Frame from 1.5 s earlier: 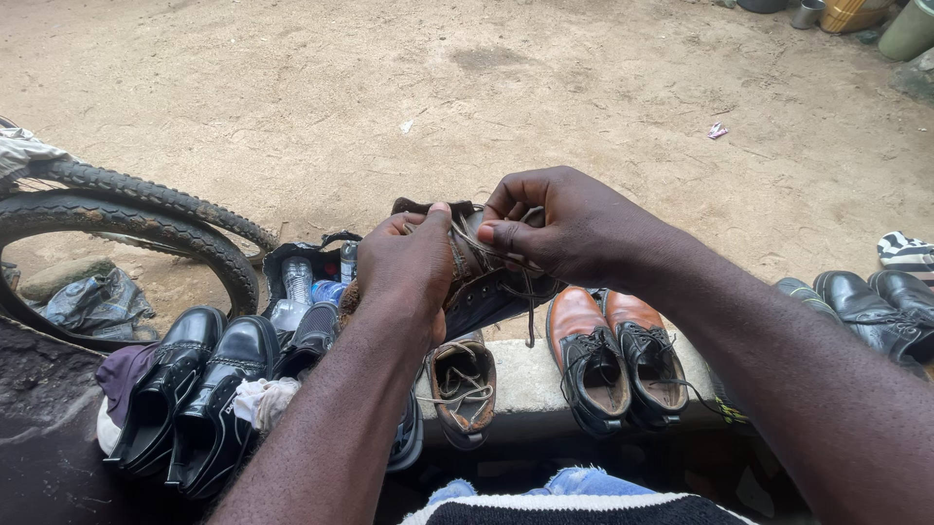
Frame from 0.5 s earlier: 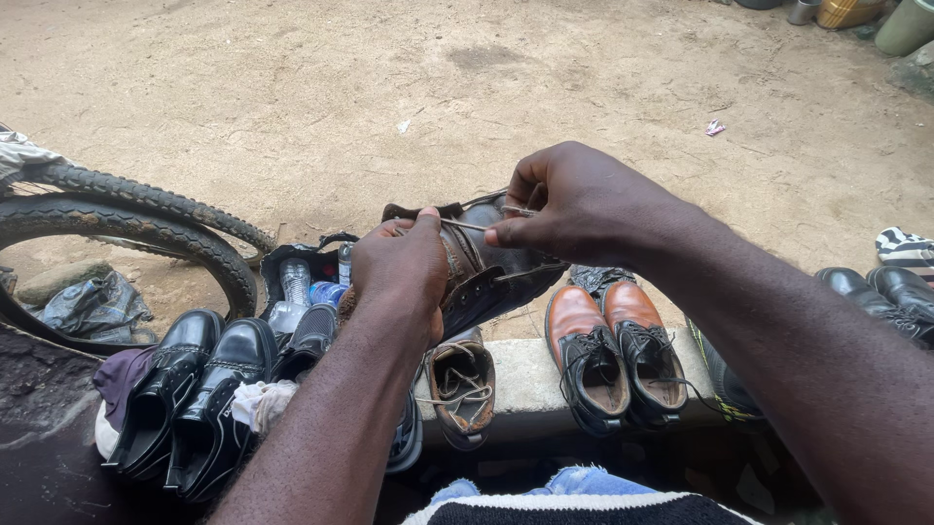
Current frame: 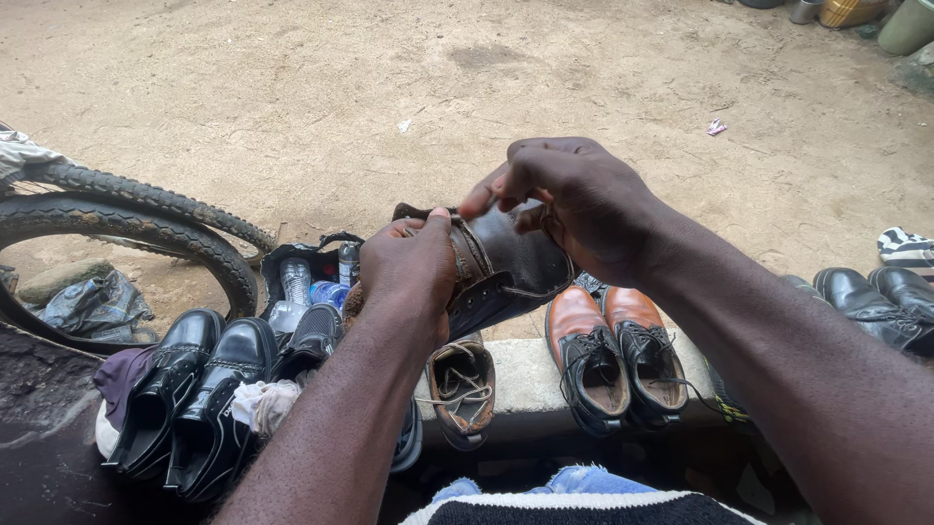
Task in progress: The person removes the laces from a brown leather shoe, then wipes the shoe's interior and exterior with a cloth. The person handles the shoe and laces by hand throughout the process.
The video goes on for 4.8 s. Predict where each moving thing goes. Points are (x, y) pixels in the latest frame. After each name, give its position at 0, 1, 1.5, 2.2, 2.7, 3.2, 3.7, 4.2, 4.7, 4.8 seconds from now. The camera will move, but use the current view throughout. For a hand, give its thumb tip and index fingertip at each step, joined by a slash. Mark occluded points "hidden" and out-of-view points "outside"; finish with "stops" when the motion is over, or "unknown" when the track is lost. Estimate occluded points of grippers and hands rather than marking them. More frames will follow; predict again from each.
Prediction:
dark brown leather shoe: (474, 267) (472, 267) (468, 262) (464, 249) (459, 243) (463, 232) (478, 216) (493, 234) (496, 238) (499, 241)
brown shoelace: (479, 251) (491, 255) (476, 232) (500, 241) (486, 193) (543, 206) (516, 234) (551, 151) (524, 183) (546, 142)
left hand: (436, 219)/(438, 233) (463, 217)/(454, 238) (435, 205)/(432, 233) (411, 203)/(403, 235) (411, 201)/(419, 223) (405, 207)/(406, 230) (443, 182)/(436, 198) (490, 244)/(445, 214) (488, 249)/(445, 208) (486, 253)/(449, 213)
right hand: (502, 179)/(502, 193) (488, 239)/(509, 230) (478, 217)/(497, 222) (493, 127)/(510, 152) (464, 208)/(486, 195) (534, 107)/(531, 115) (507, 212)/(527, 221) (546, 47)/(540, 71) (529, 148)/(533, 189) (564, 81)/(544, 110)

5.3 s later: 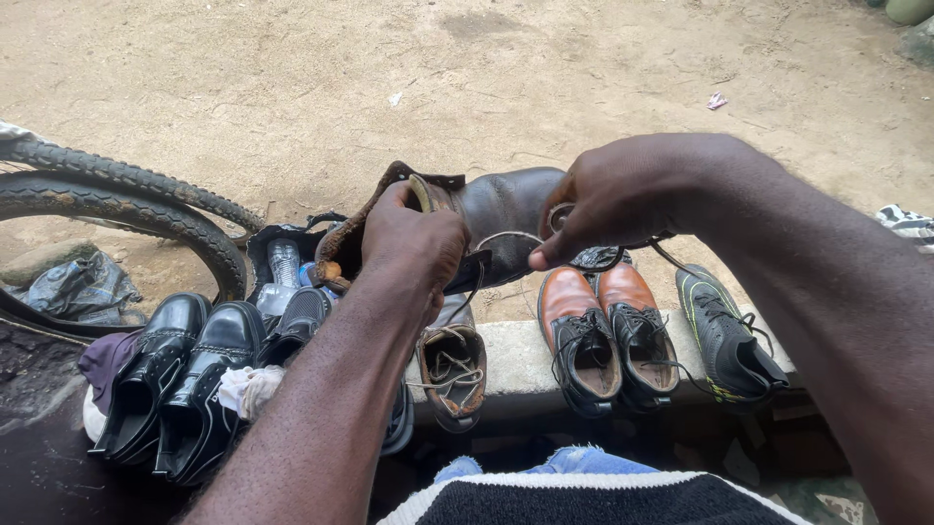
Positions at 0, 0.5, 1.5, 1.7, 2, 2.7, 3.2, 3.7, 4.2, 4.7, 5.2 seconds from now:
dark brown leather shoe: (476, 230) (483, 237) (487, 232) (490, 243) (499, 243) (520, 264) (523, 310) (519, 329) (521, 356) stops
brown shoelace: (562, 233) (553, 134) (539, 229) (540, 212) (596, 170) (554, 272) (567, 310) (549, 301) (536, 298) (530, 295) (510, 326)
brown shoelace: (454, 373) (454, 373) (454, 373) (454, 373) (454, 373) (454, 373) (454, 373) (454, 373) (454, 373) (454, 373) (456, 329)
left hand: (468, 227)/(426, 198) (468, 247)/(430, 203) (490, 245)/(428, 209) (500, 250)/(438, 210) (504, 257)/(459, 221) (487, 262)/(499, 264) (504, 308)/(527, 296) (501, 315)/(521, 312) (488, 314)/(501, 319) (500, 297)/(511, 306) (437, 352)/(442, 368)
right hand: (533, 262)/(553, 229) (581, 25)/(568, 71) (526, 264)/(533, 240) (550, 175)/(544, 195) (623, 107)/(625, 112) (522, 318)/(542, 272) (554, 341)/(545, 308) (551, 314)/(538, 308) (533, 312)/(530, 304) (522, 254)/(508, 276) (520, 291)/(518, 306)

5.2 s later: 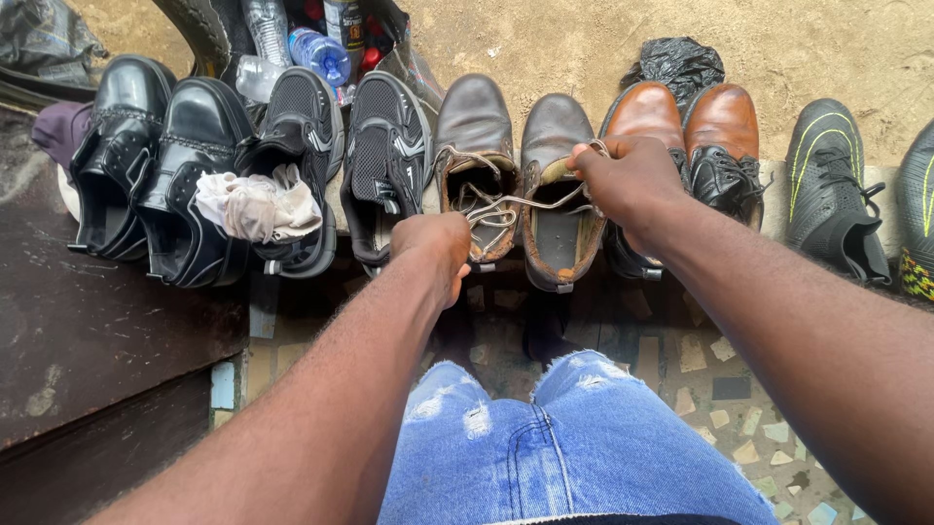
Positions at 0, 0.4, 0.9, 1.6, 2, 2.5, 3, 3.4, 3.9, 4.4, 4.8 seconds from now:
brown shoelace: (555, 194) (560, 181) (605, 202) (670, 329) (633, 260) (599, 268) (556, 226) (648, 206) (625, 292) (774, 132) (696, 182)
brown shoelace: (485, 211) (488, 209) (647, 245) hidden hidden hidden hidden hidden hidden hidden hidden
left hand: (453, 215)/(458, 234) (431, 205)/(445, 215) (533, 116)/(529, 128) (706, 117)/(709, 159) (621, 12)/(612, 49) outside outside (573, 249)/(553, 303) (620, 293)/(593, 336) (570, 174)/(529, 246) (877, 22)/(720, 167)
right hand: (579, 148)/(570, 168) (570, 147)/(569, 151) (630, 122)/(628, 104) (732, 126)/(667, 153) (725, 92)/(673, 90) outside outside/(586, 14) (843, 95)/(862, 77) (670, 198)/(658, 158) outside/(930, 91) (687, 226)/(664, 97)

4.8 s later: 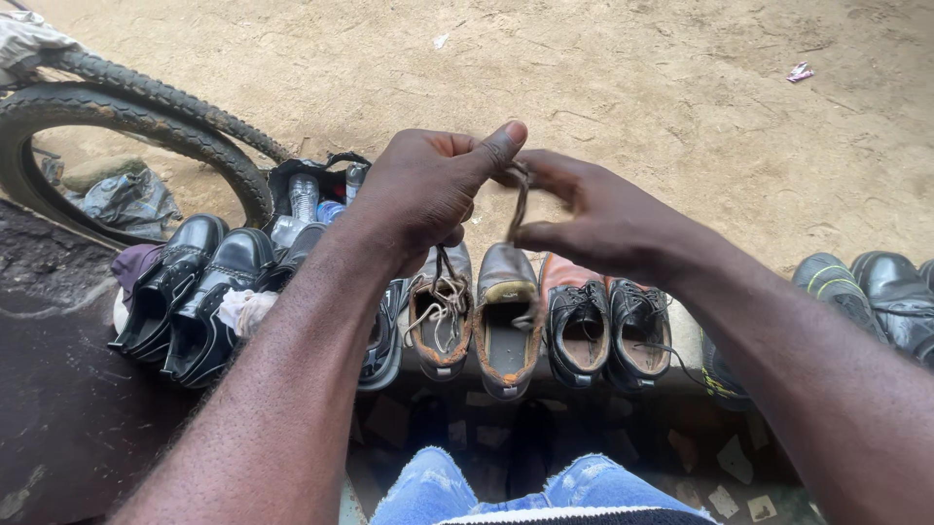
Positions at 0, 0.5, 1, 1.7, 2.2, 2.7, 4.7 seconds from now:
brown shoelace: (517, 204) (455, 218) (552, 134) (542, 96) (492, 92) (470, 102) hidden
brown shoelace: (517, 204) (450, 225) (552, 134) (538, 95) (492, 92) (470, 102) hidden
left hand: (516, 131)/(507, 186) (502, 127)/(488, 165) (475, 132)/(462, 174) (524, 65)/(542, 87) outside outside unknown
right hand: (528, 235)/(520, 184) (477, 192)/(480, 175) (626, 138)/(612, 133) (539, 148)/(559, 133) (546, 11)/(516, 27) (475, 81)/(451, 141) (516, 389)/(514, 403)

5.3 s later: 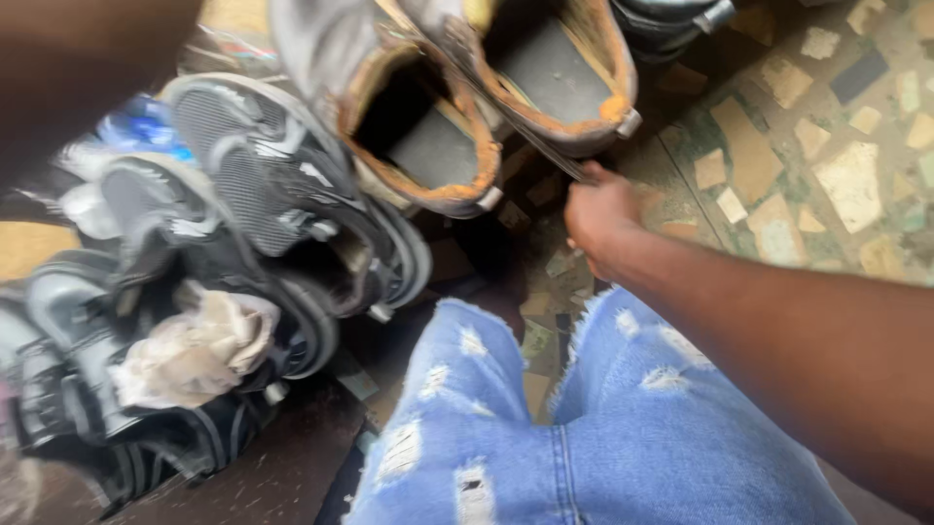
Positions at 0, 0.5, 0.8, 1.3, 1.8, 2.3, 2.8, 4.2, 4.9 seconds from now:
dark brown leather shoe: (391, 90) (391, 90) (391, 90) (391, 90) (391, 90) (391, 90) (391, 90) (391, 90) (341, 109)
crumpled off-white cloth: (194, 347) (194, 347) (194, 347) (145, 395) outside hidden hidden hidden (482, 70)
right hand: (586, 169)/(579, 185) (570, 226)/(568, 229) (542, 371)/(614, 353) (283, 449)/(413, 373) unknown

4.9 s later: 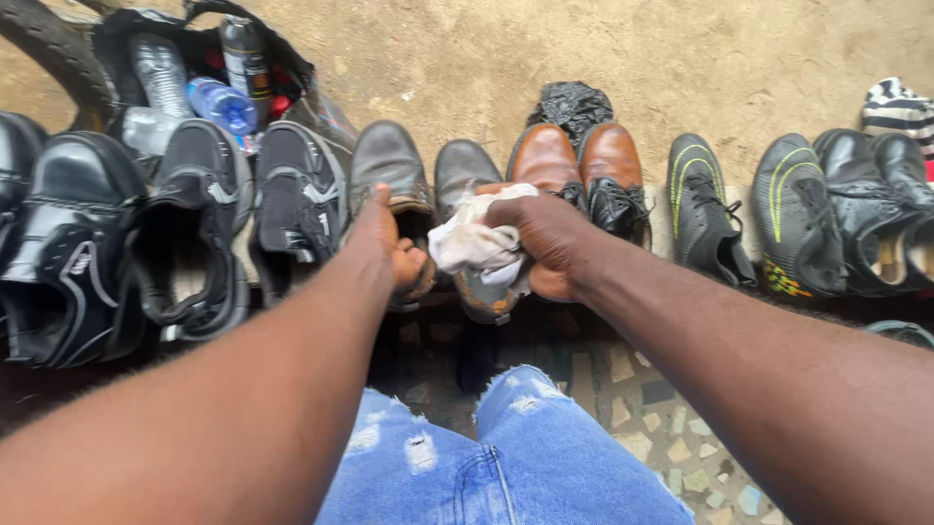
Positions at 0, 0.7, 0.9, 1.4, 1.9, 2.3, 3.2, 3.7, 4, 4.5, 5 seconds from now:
dark brown leather shoe: (391, 204) (420, 90) outside hidden hidden hidden hidden hidden hidden hidden hidden
crumpled off-white cloth: (479, 236) (467, 59) (309, 74) outside outside outside outside hidden hidden hidden (559, 16)
left hand: (387, 187)/(393, 223) (356, 119)/(404, 101) outside (251, 175)/(306, 145) outside/(41, 67) outside/(15, 7) (417, 367)/(425, 284) unknown
right hand: (484, 220)/(468, 203) (440, 94)/(506, 1) (368, 161)/(355, 66) outside outside outside outside unknown

